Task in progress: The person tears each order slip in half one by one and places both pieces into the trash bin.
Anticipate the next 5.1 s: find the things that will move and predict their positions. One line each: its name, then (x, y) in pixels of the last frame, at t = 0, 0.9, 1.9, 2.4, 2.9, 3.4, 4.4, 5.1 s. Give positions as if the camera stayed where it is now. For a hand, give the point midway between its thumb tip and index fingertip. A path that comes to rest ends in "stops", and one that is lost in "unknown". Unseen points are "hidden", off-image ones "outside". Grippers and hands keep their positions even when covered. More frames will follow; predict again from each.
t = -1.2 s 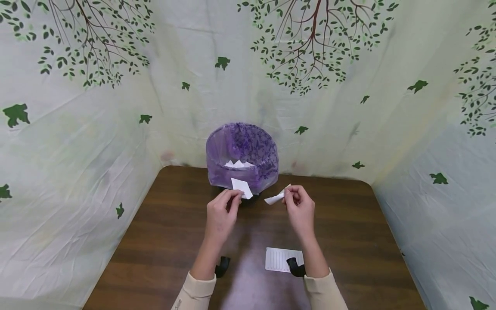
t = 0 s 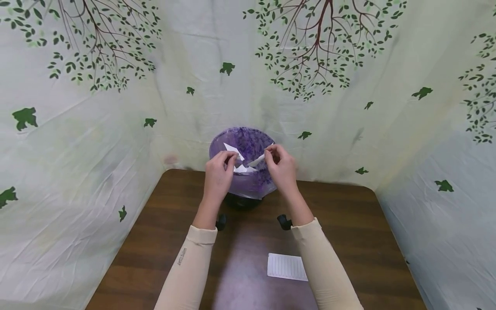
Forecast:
left hand: (230, 156) (232, 154) (249, 198) (261, 220) (272, 242) (276, 253) (276, 257) (272, 253)
right hand: (258, 152) (254, 153) (270, 200) (278, 222) (284, 241) (285, 253) (284, 258) (279, 252)

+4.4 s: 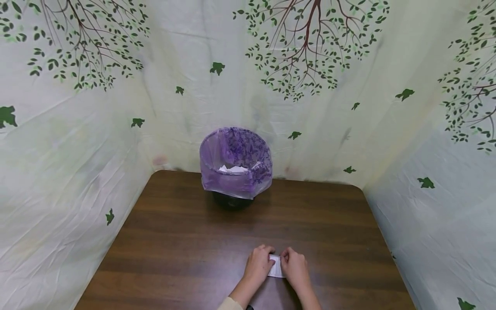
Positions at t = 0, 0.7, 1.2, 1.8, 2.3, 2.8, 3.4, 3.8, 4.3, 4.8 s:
white lined order slip: (276, 266) (274, 262) (271, 253) (268, 236) (267, 232) (264, 228) (259, 225) (255, 224) (248, 216) (236, 187)
small torn white slip piece: hidden hidden hidden hidden hidden hidden (279, 217) (282, 219) (278, 211) (266, 180)
left hand: (267, 256) (264, 252) (261, 243) (258, 228) (254, 224) (251, 222) (245, 218) (238, 215) (232, 206) (222, 180)
right hand: (275, 257) (270, 252) (268, 245) (267, 228) (267, 223) (268, 222) (274, 223) (279, 223) (277, 213) (267, 185)

